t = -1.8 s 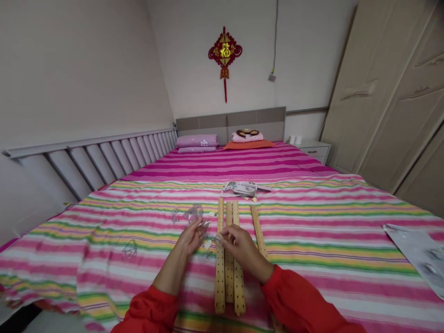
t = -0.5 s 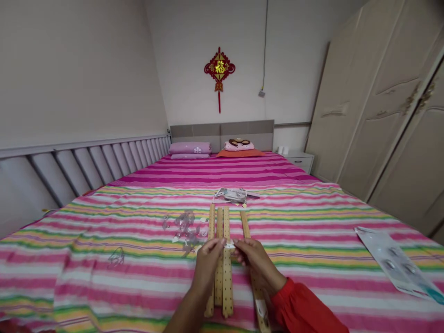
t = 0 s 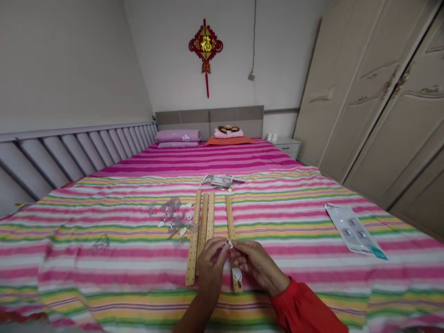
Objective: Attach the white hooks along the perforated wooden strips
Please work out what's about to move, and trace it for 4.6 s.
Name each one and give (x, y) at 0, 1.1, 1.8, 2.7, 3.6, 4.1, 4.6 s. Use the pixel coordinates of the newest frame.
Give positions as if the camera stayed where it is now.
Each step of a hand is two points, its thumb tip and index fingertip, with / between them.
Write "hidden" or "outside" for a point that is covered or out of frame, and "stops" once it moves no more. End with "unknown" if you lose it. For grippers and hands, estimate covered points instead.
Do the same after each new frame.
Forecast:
white adhesive hook: (230, 244) (235, 254) (235, 255) (234, 255) hidden hidden (235, 255)
white adhesive hook: hidden hidden hidden hidden (181, 231) (192, 224) (204, 216)
left hand: (228, 245)/(229, 244) (234, 252)/(234, 253) (235, 255)/(232, 254) (233, 258)/(232, 249) (166, 244)/(169, 237) (166, 245)/(168, 238) (173, 238)/(175, 234)
right hand: (231, 239)/(232, 247) (236, 247)/(239, 248) (235, 248)/(239, 250) (235, 248)/(240, 251) (187, 233)/(188, 237) (186, 228)/(185, 232) (207, 217)/(208, 219)

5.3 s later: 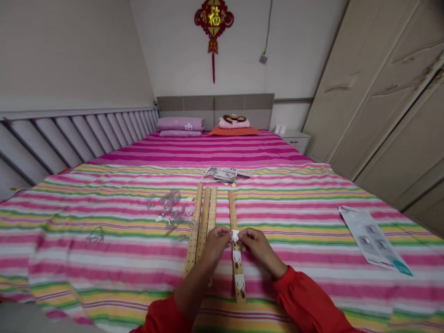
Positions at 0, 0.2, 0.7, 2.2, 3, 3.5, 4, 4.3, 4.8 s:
white adhesive hook: (159, 219) (159, 219) (159, 219) (156, 220) (152, 222) (221, 237) (239, 225) (238, 221) (235, 223)
left hand: (236, 231)/(232, 233) (237, 232)/(233, 234) (234, 235)/(233, 235) (158, 219)/(155, 219) (157, 222)/(150, 219) (219, 242)/(221, 225) (240, 227)/(238, 215) (239, 217)/(233, 218) (231, 222)/(231, 220)
right hand: (237, 233)/(240, 240) (240, 233)/(244, 242) (239, 233)/(243, 242) (239, 236)/(239, 243) (242, 235)/(241, 243) (236, 230)/(234, 235) (242, 225)/(242, 227) (241, 221)/(242, 225) (236, 220)/(240, 227)

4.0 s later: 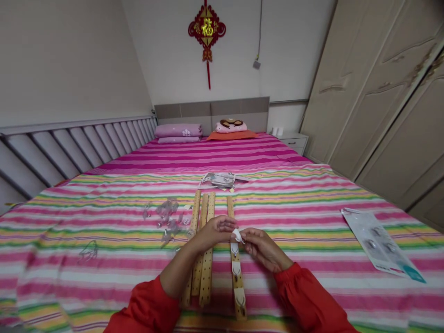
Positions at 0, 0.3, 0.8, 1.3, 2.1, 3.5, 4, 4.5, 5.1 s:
white adhesive hook: hidden hidden hidden hidden hidden hidden (211, 225) (234, 255) (241, 271)
left hand: (237, 237)/(236, 223) (237, 225)/(232, 226) (230, 230)/(230, 228) (230, 231)/(230, 229) (231, 233)/(230, 231) (188, 200)/(188, 200) (206, 222)/(203, 219) (228, 253)/(228, 250) (247, 293)/(250, 292)
right hand: (240, 235)/(240, 236) (239, 229)/(241, 233) (235, 228)/(239, 235) (234, 228)/(239, 234) (233, 228)/(239, 236) (238, 225)/(241, 237) (241, 225)/(244, 234) (242, 246)/(237, 258) (238, 271)/(244, 277)

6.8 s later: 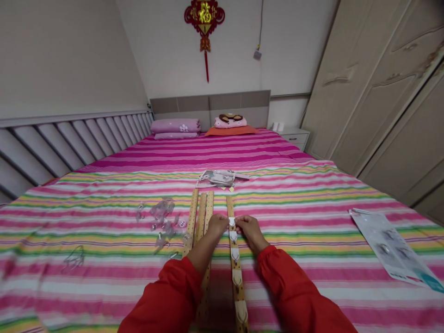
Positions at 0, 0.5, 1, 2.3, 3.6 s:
white adhesive hook: hidden hidden hidden (155, 210) (221, 240)
right hand: (234, 219)/(236, 221) (234, 220)/(236, 221) (237, 219)/(238, 226) (236, 219)/(237, 228) (227, 239)/(227, 239)

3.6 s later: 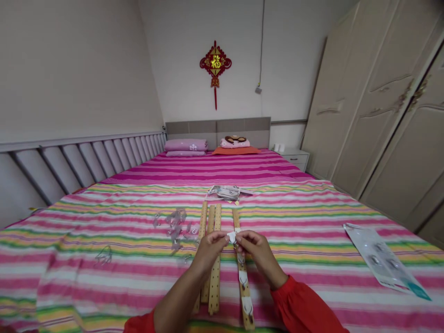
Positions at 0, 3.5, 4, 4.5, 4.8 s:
clear adhesive hook: hidden hidden (199, 245) (198, 237) (202, 233)
left hand: (232, 237)/(231, 235) (199, 224)/(200, 224) (203, 251)/(199, 232) (205, 241)/(197, 225) (199, 228)/(205, 229)
right hand: (237, 236)/(236, 238) (245, 235)/(246, 244) stops

